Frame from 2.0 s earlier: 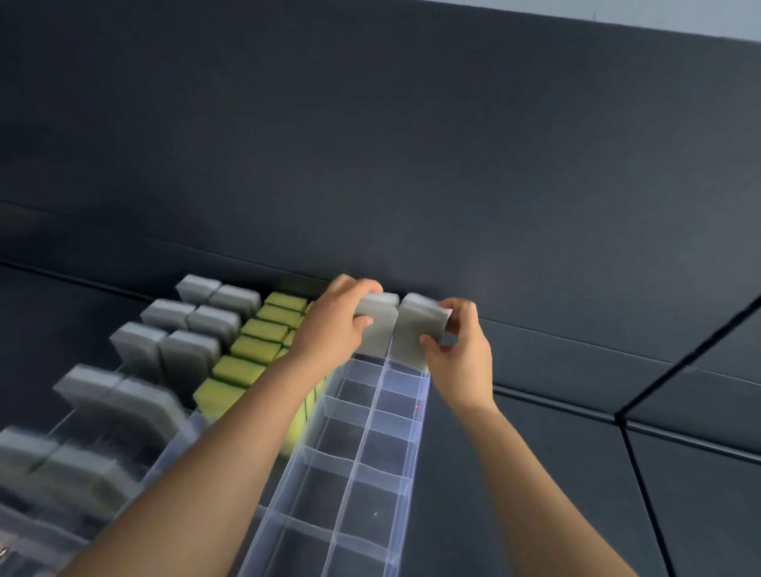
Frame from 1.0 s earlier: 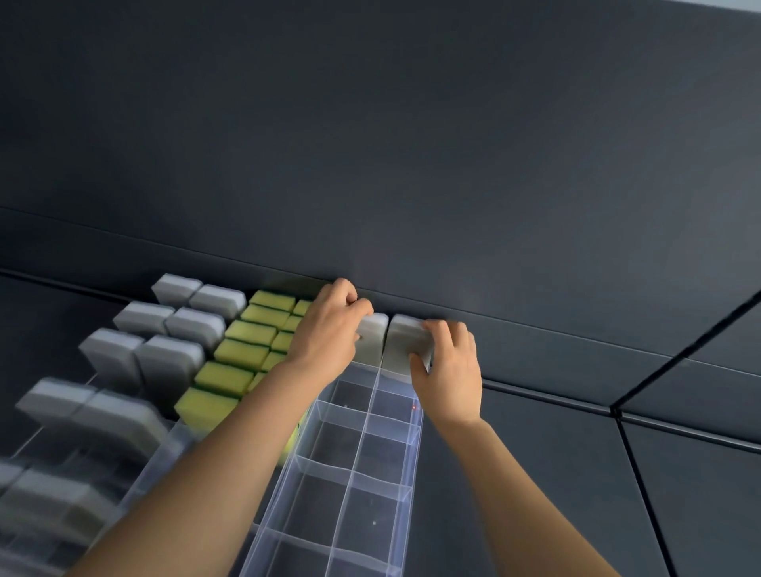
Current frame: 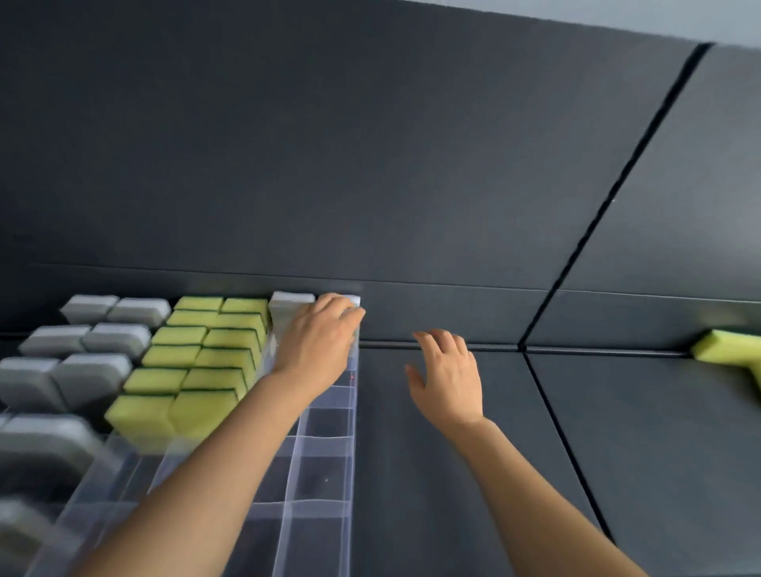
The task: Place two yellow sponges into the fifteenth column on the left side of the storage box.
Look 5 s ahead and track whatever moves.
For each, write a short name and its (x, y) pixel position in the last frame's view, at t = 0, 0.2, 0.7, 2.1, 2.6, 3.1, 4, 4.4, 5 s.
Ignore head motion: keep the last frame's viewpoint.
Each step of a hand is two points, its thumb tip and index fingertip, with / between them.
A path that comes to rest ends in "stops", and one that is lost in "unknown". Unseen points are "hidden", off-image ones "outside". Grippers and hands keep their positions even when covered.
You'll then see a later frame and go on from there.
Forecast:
yellow sponge with green backing: hidden outside outside outside outside outside outside outside (92, 466)
yellow sponge with green backing: hidden outside outside outside outside outside outside (271, 511) (184, 454)
left hand: (343, 334)/(354, 317) (416, 370)/(421, 352) (628, 462)/(633, 443) outside/(757, 390) outside (752, 516)/(760, 488) outside (180, 560)/(147, 502) (80, 457)/(68, 410)
right hand: (411, 363)/(416, 333) (475, 401)/(484, 366) (730, 527)/(733, 488) outside outside outside outside/(493, 572) (269, 485)/(280, 435) (191, 435)/(201, 396)

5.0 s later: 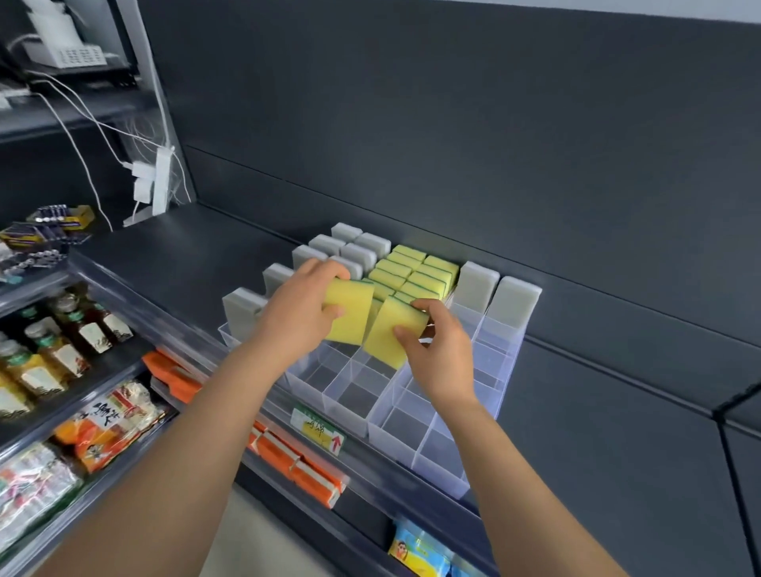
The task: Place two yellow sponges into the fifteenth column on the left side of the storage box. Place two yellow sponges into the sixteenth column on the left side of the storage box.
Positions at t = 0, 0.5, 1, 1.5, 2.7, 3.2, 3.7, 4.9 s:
yellow sponge with green backing: (348, 312) (351, 326) (353, 330) (351, 333) (361, 331) stops
yellow sponge with green backing: (394, 332) (387, 346) stops
left hand: (340, 306)/(345, 276) (346, 317)/(359, 296) (340, 308)/(358, 301) (343, 313)/(359, 303) (655, 520)/(668, 500) outside outside outside
right hand: (398, 325)/(410, 303) (392, 341)/(405, 321) (390, 346)/(402, 324) (391, 345)/(400, 329) outside outside outside outside

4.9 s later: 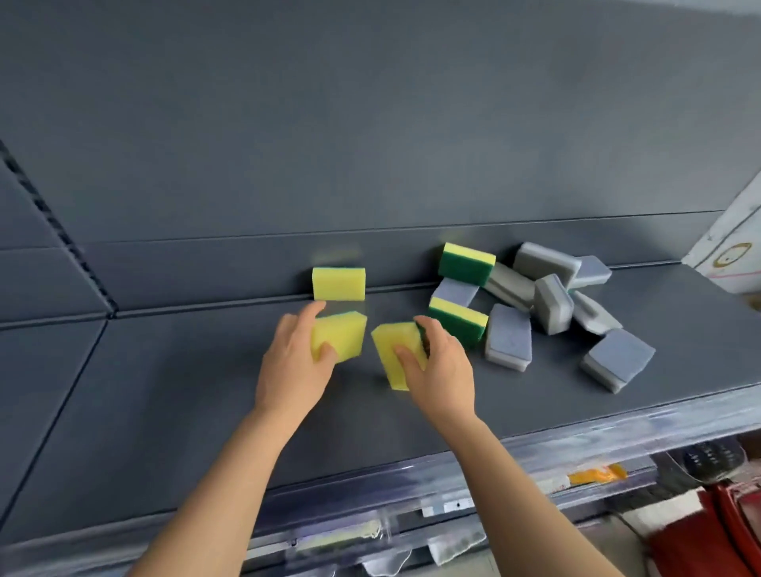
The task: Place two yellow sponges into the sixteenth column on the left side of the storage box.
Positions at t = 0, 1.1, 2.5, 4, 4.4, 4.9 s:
yellow sponge with green backing: (340, 335) outside outside outside outside outside
yellow sponge with green backing: (398, 353) outside outside outside outside outside
left hand: (322, 342)/(320, 302) outside outside outside outside outside
right hand: (400, 344)/(415, 319) outside outside outside outside outside

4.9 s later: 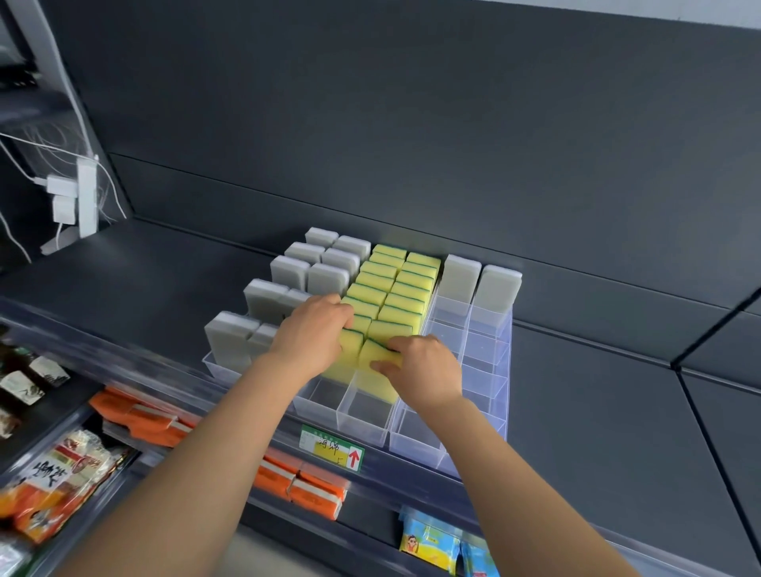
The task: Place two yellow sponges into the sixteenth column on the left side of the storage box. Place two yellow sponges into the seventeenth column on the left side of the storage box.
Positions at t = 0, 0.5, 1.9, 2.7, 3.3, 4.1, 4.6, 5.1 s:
yellow sponge with green backing: (377, 369) (377, 368) (392, 375) hidden hidden hidden hidden hidden
left hand: (331, 333)/(349, 320) (347, 342)/(352, 322) (653, 479)/(662, 456) outside outside outside outside outside
right hand: (370, 357)/(384, 349) (381, 355)/(382, 344) (749, 561)/outside outside outside outside outside outside

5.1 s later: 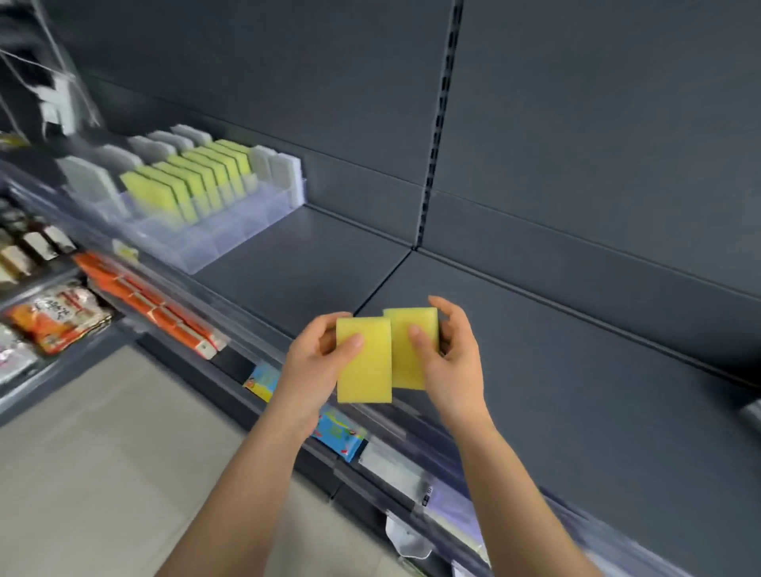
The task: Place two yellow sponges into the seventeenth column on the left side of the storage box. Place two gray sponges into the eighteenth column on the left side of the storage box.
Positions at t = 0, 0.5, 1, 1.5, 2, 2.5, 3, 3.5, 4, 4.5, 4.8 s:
yellow sponge with green backing: (364, 359) (147, 338) (102, 274) (88, 195) (95, 181) (109, 190) (126, 204) (130, 204) (127, 202) stops
yellow sponge with green backing: (410, 347) (196, 320) (135, 252) (129, 187) (127, 187) (141, 208) stops
left hand: (358, 335)/(354, 315) (138, 316)/(135, 299) (90, 257)/(87, 243) (82, 187)/(74, 164) (95, 177)/(93, 155) (104, 183)/(115, 164) (120, 196)/(131, 184) (122, 198)/(128, 187) (133, 193)/(145, 175) (210, 242)/(229, 227) (270, 291)/(289, 281)
right hand: (412, 327)/(423, 301) (195, 299)/(207, 281) (132, 236)/(144, 220) (133, 185)/(139, 166) (129, 182)/(136, 165) (145, 207)/(155, 192) (148, 209)/(157, 194) (148, 211)/(154, 196) (159, 204)/(176, 196) (232, 271)/(259, 257) (290, 334)/(321, 325)

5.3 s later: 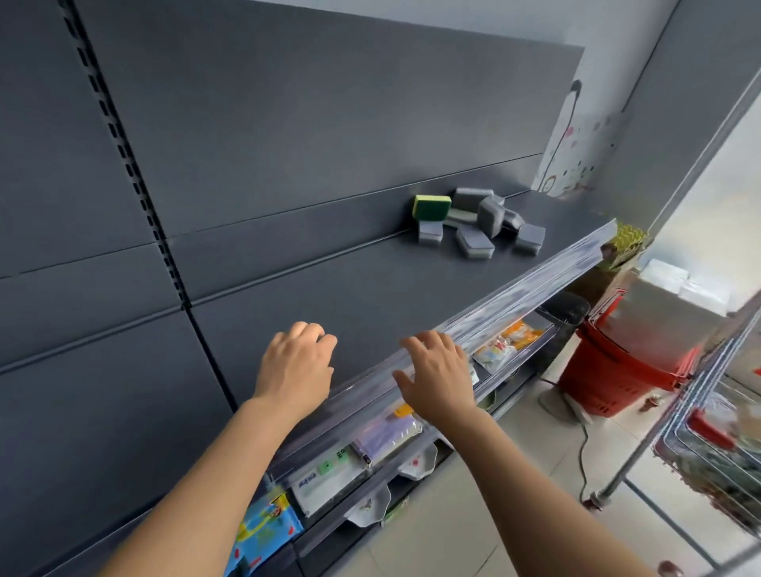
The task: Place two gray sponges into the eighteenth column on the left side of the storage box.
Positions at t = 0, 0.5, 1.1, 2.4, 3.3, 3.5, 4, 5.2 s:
gray sponge: (430, 232) (430, 232) (430, 232) (383, 265) (182, 484) (106, 540) outside outside
gray sponge: (474, 242) (474, 242) (474, 242) (415, 245) (242, 406) (179, 441) outside outside
left hand: (334, 359)/(334, 338) (412, 275)/(411, 262) (441, 241)/(439, 227) (385, 250)/(372, 244) (175, 466)/(134, 467) (89, 525)/(33, 530) outside outside
right hand: (392, 365)/(402, 336) (448, 290)/(455, 271) (471, 247)/(474, 234) (415, 235)/(413, 224) (230, 397)/(235, 364) (162, 435)/(169, 395) outside outside

